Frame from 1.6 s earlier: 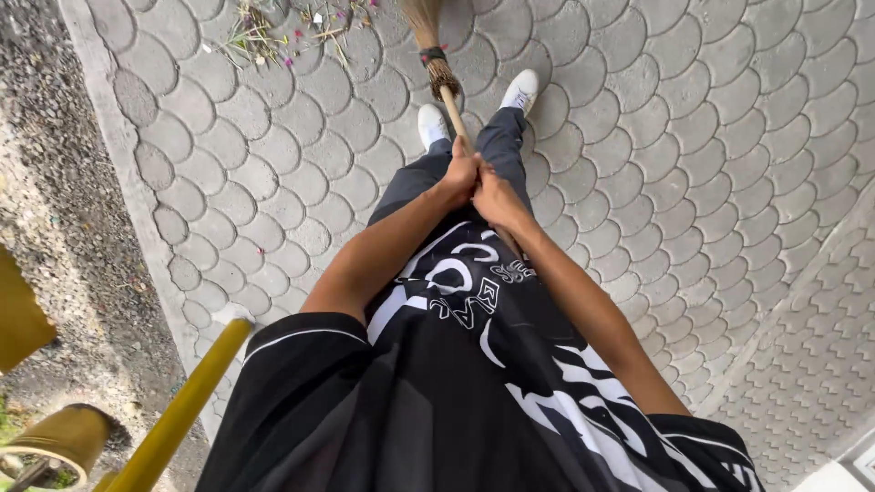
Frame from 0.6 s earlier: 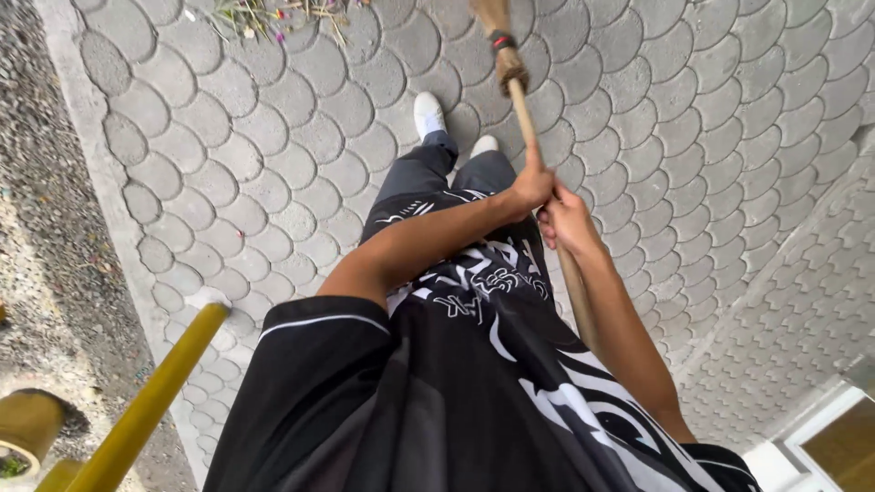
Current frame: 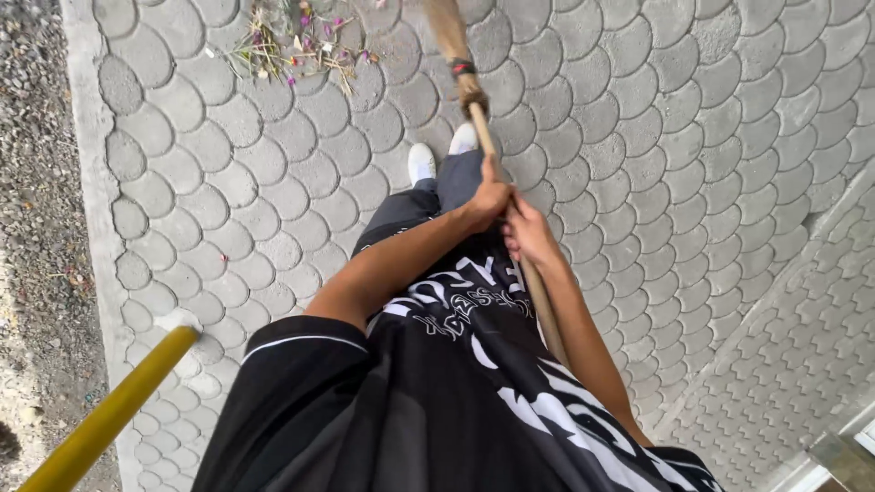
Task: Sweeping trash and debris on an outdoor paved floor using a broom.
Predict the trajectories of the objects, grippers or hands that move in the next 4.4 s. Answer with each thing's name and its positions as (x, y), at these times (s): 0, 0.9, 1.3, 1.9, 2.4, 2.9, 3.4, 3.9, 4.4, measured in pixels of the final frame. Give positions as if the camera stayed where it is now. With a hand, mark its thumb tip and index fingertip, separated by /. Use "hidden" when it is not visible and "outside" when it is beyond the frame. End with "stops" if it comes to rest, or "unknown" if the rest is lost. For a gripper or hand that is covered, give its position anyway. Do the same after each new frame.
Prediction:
stick broom with wooden handle: (479, 118) (534, 51) outside outside outside outside (429, 4) outside outside
pile of dry grass, petals and litter: (298, 41) (298, 41) (298, 41) (298, 41) (298, 41) (298, 41) (298, 41) (298, 41) outside
left hand: (511, 190)/(488, 152) (570, 103)/(561, 95) (557, 80)/(515, 58) (490, 44)/(467, 37) (569, 21)/(549, 16) (553, 44)/(533, 41) (478, 78)/(468, 78) outside outside
right hand: (509, 204)/(509, 193) (564, 129)/(556, 119) (561, 84)/(552, 81) (499, 43)/(488, 30) (573, 8)/(566, 0) (562, 34)/(557, 13) (490, 60)/(484, 39) outside outside

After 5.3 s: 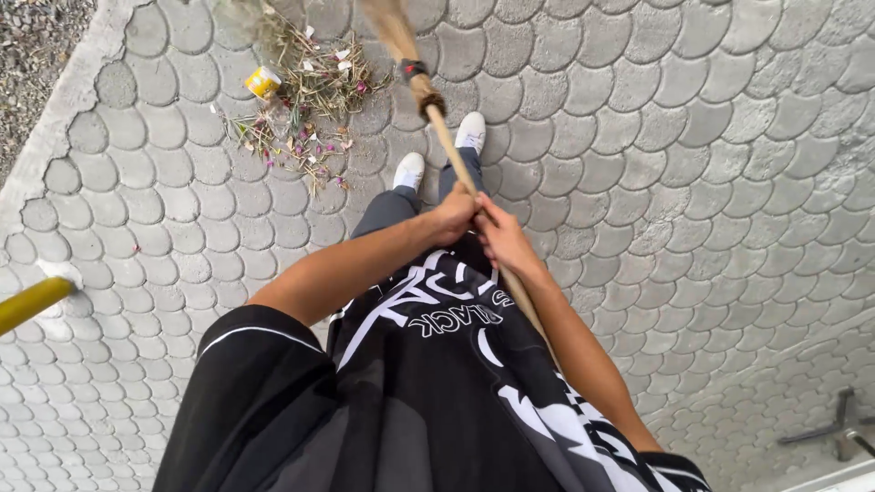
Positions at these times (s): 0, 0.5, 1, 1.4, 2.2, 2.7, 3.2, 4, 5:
stick broom with wooden handle: (437, 120) (495, 102) (482, 78) (575, 110) (459, 6) outside outside outside outside
left hand: (481, 199)/(472, 187) (523, 169)/(513, 160) (531, 162)/(521, 156) (589, 177)/(574, 158) (508, 63)/(485, 47) outside outside outside outside
right hand: (483, 217)/(480, 195) (524, 196)/(509, 175) (533, 183)/(533, 156) (586, 182)/(589, 167) (510, 85)/(504, 70) outside outside outside outside

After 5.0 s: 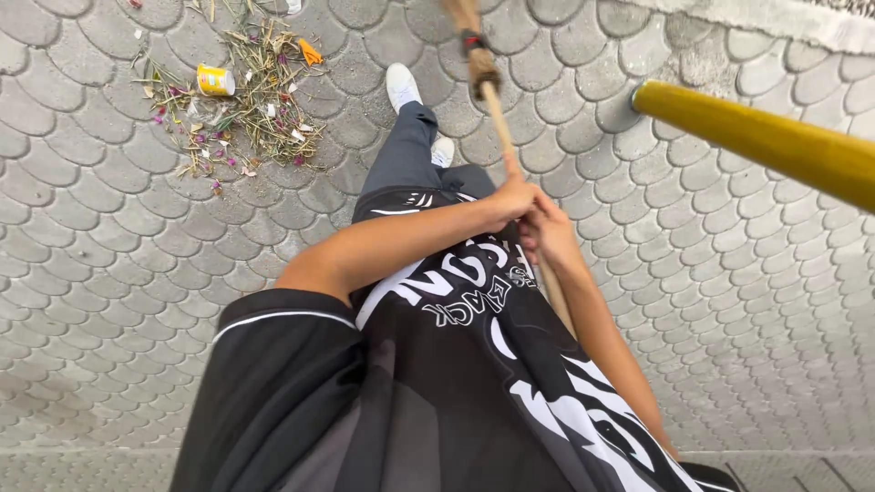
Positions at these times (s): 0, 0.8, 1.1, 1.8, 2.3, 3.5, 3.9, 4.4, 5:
stick broom with wooden handle: (491, 98) (437, 36) (596, 28) (328, 108) (432, 166) (430, 60) (356, 65) (324, 59) (426, 191)
left hand: (535, 198)/(524, 180) (520, 85)/(474, 72) (678, 81)/(623, 59) (391, 70)/(382, 80) (412, 129)/(433, 119) (409, 27)/(411, 8) (343, 2)/(357, 9) (363, 32)/(365, 36) (410, 153)/(423, 140)
right hand: (532, 203)/(530, 183) (532, 104)/(521, 82) (674, 102)/(665, 85) (432, 122)/(419, 109) (453, 124)/(444, 121) (431, 20)/(436, 14) outside/(351, 2) (322, 19)/(320, 21) (425, 177)/(428, 176)

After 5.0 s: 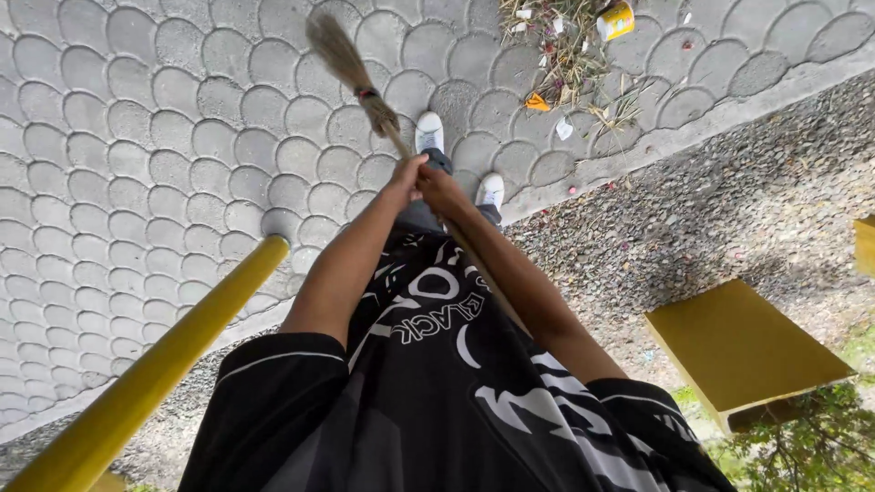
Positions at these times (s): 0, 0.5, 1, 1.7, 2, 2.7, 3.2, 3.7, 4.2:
stick broom with wooden handle: (398, 142) (508, 149) (460, 53) outside (580, 44) outside (534, 78) outside outside
left hand: (431, 156)/(424, 164) (499, 163)/(494, 167) (450, 95)/(454, 99) (477, 46)/(475, 56) (557, 72)/(547, 86) outside (503, 90)/(487, 103) outside outside
right hand: (420, 186)/(415, 180) (518, 206)/(525, 191) (469, 106)/(472, 92) (494, 53)/(496, 36) (569, 96)/(576, 90) outside (508, 133)/(516, 132) outside outside

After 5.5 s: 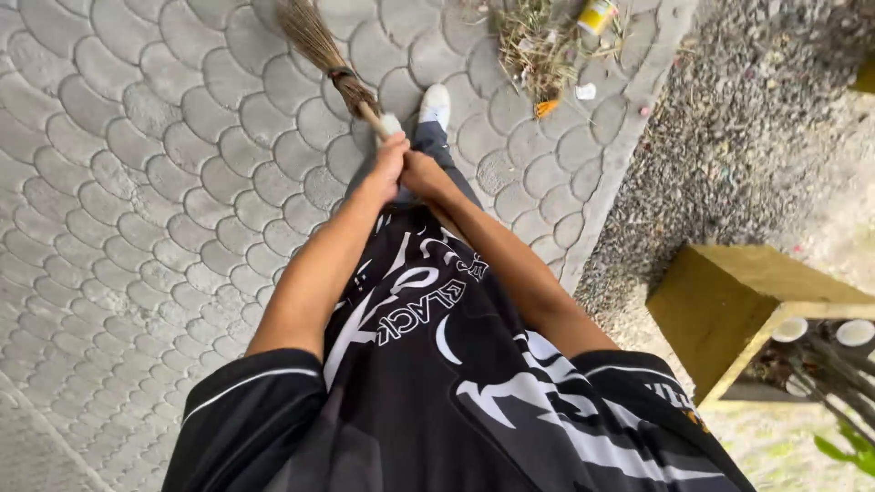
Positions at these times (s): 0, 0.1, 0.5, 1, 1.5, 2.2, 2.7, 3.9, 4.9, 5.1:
stick broom with wooden handle: (372, 119) (407, 114) (478, 109) (364, 29) (370, 11) outside outside outside outside outside
left hand: (416, 144)/(414, 135) (437, 139)/(434, 130) (480, 133)/(473, 139) (381, 67)/(382, 88) (391, 61)/(388, 66) (439, 17)/(429, 28) outside outside (428, 35)/(417, 42) outside
right hand: (402, 176)/(402, 174) (421, 165)/(421, 161) (474, 194)/(484, 161) (382, 96)/(386, 79) (358, 103)/(370, 67) (435, 83)/(436, 90) (483, 11)/(483, 15) outside (392, 20)/(404, 26) outside

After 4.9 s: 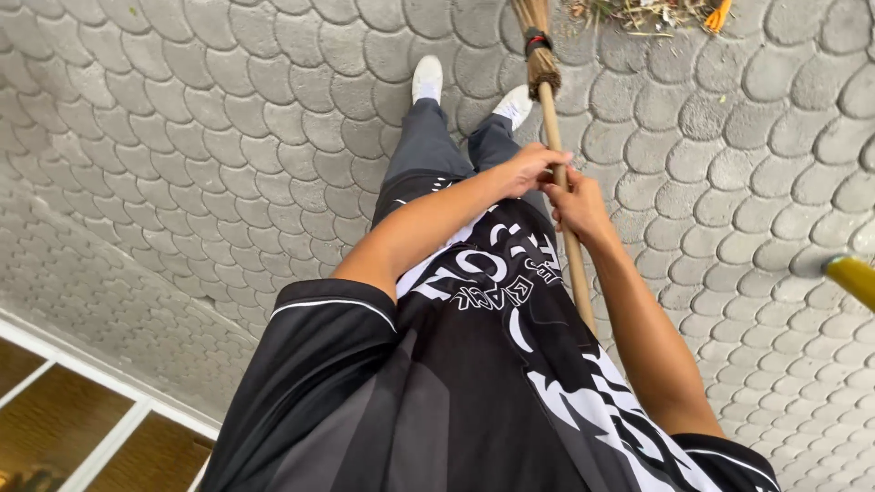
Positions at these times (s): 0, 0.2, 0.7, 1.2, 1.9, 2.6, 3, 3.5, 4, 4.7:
stick broom with wooden handle: (548, 101) (432, 79) (472, 45) (455, 1) outside (519, 98) outside outside outside (533, 8)
pile of dry grass, petals and litter: (645, 12) (645, 12) (645, 12) (645, 12) (645, 12) (645, 12) (645, 12) outside outside outside
left hand: (568, 155)/(560, 157) (466, 122)/(459, 123) (434, 88)/(433, 96) (454, 56)/(445, 65) (559, 7)/(549, 8) (442, 38)/(451, 100) outside outside outside outside
right hand: (548, 188)/(554, 176) (454, 147)/(452, 138) (480, 113)/(490, 110) (459, 79)/(458, 79) (551, 49)/(557, 45) (451, 70)/(451, 71) outside outside outside outside

